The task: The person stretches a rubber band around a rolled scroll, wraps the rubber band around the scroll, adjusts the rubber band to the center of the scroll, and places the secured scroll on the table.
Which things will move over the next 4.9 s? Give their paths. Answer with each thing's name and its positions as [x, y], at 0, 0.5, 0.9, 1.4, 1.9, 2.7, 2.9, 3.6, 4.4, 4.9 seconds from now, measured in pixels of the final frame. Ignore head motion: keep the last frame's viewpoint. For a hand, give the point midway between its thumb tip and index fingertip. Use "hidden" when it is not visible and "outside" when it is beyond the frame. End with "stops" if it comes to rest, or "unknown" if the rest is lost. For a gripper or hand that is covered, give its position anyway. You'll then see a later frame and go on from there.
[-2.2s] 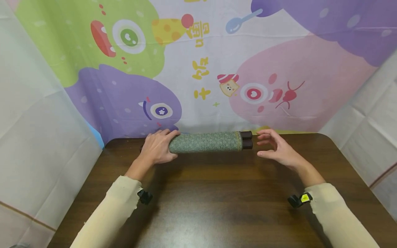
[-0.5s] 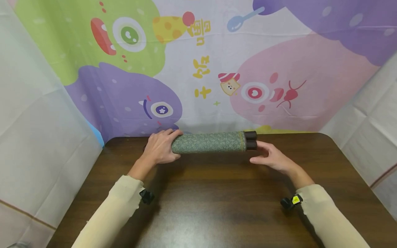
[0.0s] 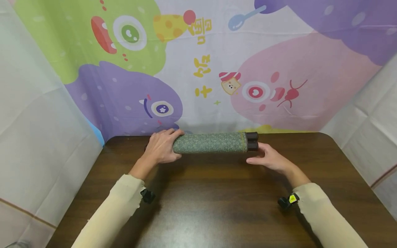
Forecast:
green patterned rolled scroll: [202, 143] [202, 143] [202, 144] [201, 142] [197, 138] [197, 137] [197, 137] [196, 138] [197, 141] [199, 141]
yellow rubber band: [246, 142] [245, 141] [245, 143] [244, 142] [239, 135] [237, 136] [237, 136] [235, 139] [237, 140] [235, 143]
right hand: [240, 153] [240, 153] [240, 154] [238, 153] [236, 151] [237, 152] [236, 153] [234, 155] [238, 150] [230, 151]

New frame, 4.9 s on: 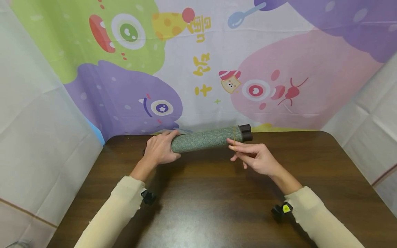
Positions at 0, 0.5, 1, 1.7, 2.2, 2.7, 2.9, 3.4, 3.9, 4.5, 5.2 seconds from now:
yellow rubber band: [235, 142] [238, 146] [230, 149] [237, 147] [228, 152] [232, 147] [233, 147] [236, 144] [235, 143] [235, 150] [235, 148]
right hand: [229, 151] [227, 155] [218, 163] [223, 154] [214, 166] [219, 157] [221, 154] [224, 149] [227, 141] [220, 146] [218, 144]

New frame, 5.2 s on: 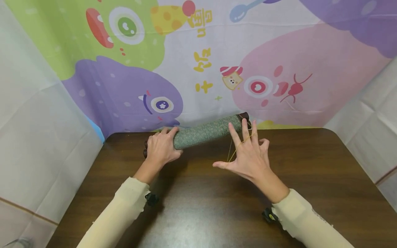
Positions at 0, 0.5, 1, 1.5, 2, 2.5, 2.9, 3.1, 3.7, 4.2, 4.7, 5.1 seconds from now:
yellow rubber band: [236, 146] [234, 145] [233, 143] [235, 132] [237, 126] [238, 123] [240, 127] [241, 130] [241, 130] [241, 132] [241, 134] [242, 137]
right hand: [219, 142] [217, 139] [221, 137] [232, 128] [240, 125] [248, 123] [249, 121] [249, 122] [249, 123] [249, 123] [246, 125] [245, 126]

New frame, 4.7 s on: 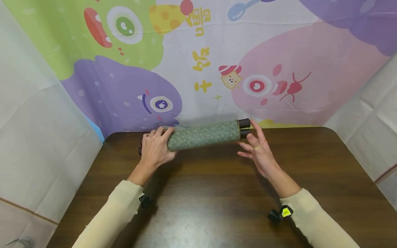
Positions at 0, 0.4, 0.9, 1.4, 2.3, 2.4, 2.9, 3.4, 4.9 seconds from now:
green patterned rolled scroll: [195, 137] [196, 139] [196, 141] [197, 145] [198, 152] stops
yellow rubber band: [241, 134] [241, 137] [243, 140] [245, 147] [250, 159] stops
left hand: [174, 138] [175, 139] [175, 141] [176, 142] [177, 146] stops
right hand: [245, 125] [244, 126] [241, 128] [237, 133] [232, 148] [233, 148] [236, 148] [237, 147] [245, 147]

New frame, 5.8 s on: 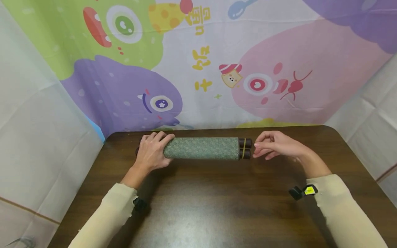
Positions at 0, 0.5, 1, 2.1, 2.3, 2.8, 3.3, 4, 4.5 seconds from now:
yellow rubber band: [244, 148] [242, 143] [237, 134] [243, 141] [243, 141] [243, 142] [242, 142] [240, 140] [239, 139]
right hand: [251, 144] [255, 140] [256, 133] [240, 143] [240, 145] [240, 145] [238, 147] [237, 150] [235, 150]

